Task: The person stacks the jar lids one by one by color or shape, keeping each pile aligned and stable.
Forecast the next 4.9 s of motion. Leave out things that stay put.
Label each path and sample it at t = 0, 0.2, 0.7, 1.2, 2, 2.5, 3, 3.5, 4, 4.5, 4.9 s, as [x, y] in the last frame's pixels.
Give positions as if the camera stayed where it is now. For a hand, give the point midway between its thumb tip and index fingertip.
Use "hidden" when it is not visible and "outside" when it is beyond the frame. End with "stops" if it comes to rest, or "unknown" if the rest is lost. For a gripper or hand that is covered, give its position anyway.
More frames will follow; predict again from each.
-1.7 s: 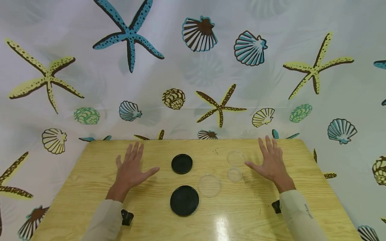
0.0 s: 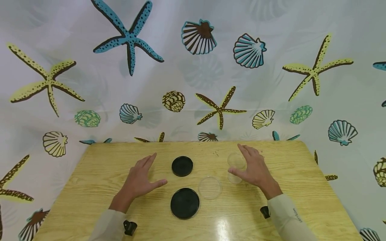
left hand: [155, 162] [156, 162] [158, 163] [160, 166] [164, 170] [166, 174] [168, 179] [171, 185] [171, 189] [171, 192] [172, 194]
right hand: [220, 153] [218, 154] [214, 157] [211, 160] [203, 168] [198, 172] [194, 177] [192, 182] [191, 186] [188, 190] [187, 192]

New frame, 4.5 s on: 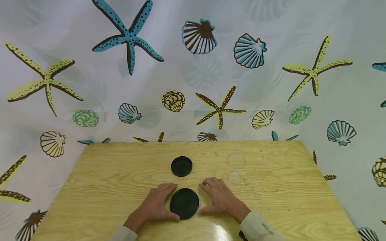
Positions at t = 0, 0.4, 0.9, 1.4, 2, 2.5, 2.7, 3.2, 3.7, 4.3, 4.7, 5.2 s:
large black lid: [185, 204] [185, 204] [184, 204] [186, 204] [186, 204] [187, 205] [188, 206] [189, 208] [190, 211] stops
right hand: [188, 190] [186, 192] [186, 194] [185, 195] [186, 195] [187, 196] [187, 196] [189, 198] [190, 201] stops

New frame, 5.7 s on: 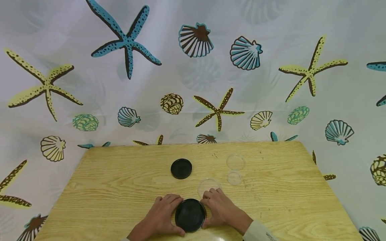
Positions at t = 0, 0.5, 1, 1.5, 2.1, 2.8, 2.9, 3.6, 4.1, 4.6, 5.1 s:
left hand: [177, 206] [176, 204] [177, 200] [175, 194] [171, 186] [169, 178] [169, 176] [166, 172] [165, 168] [165, 165] [167, 163]
right hand: [190, 205] [191, 204] [191, 201] [192, 198] [193, 188] [191, 179] [191, 177] [190, 170] [188, 167] [186, 163] [184, 160]

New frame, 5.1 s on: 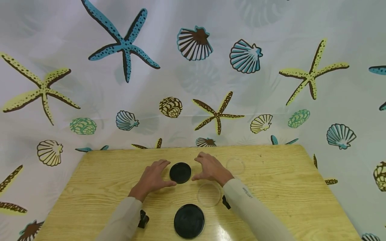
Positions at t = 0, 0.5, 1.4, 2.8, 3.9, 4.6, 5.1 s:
right hand: [184, 164] [182, 165] [179, 166] stops

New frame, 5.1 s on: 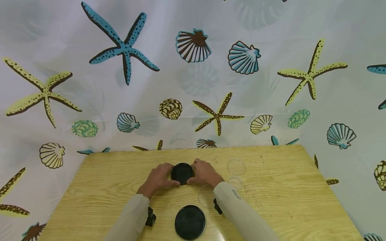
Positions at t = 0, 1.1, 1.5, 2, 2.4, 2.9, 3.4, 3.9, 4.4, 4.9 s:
small black lid: [182, 173] [182, 172] [182, 172] [183, 173] [183, 174] [183, 178] [184, 180] [183, 182] [184, 185] [184, 187]
left hand: [169, 169] [169, 168] [169, 168] [169, 169] [170, 170] [170, 174] [170, 176] [171, 178] [171, 180] [171, 182]
right hand: [180, 169] [180, 167] [180, 167] [180, 168] [181, 170] [181, 173] [182, 174] [182, 176] [183, 179] [183, 181]

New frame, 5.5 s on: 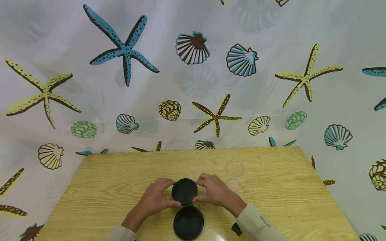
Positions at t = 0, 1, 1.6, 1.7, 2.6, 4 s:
small black lid: [185, 191] [185, 197] [187, 202] [187, 203] [188, 209] [189, 216]
left hand: [171, 186] [171, 192] [173, 196] [173, 196] [174, 201] [173, 207]
right hand: [184, 185] [185, 190] [186, 196] [186, 196] [187, 201] [187, 207]

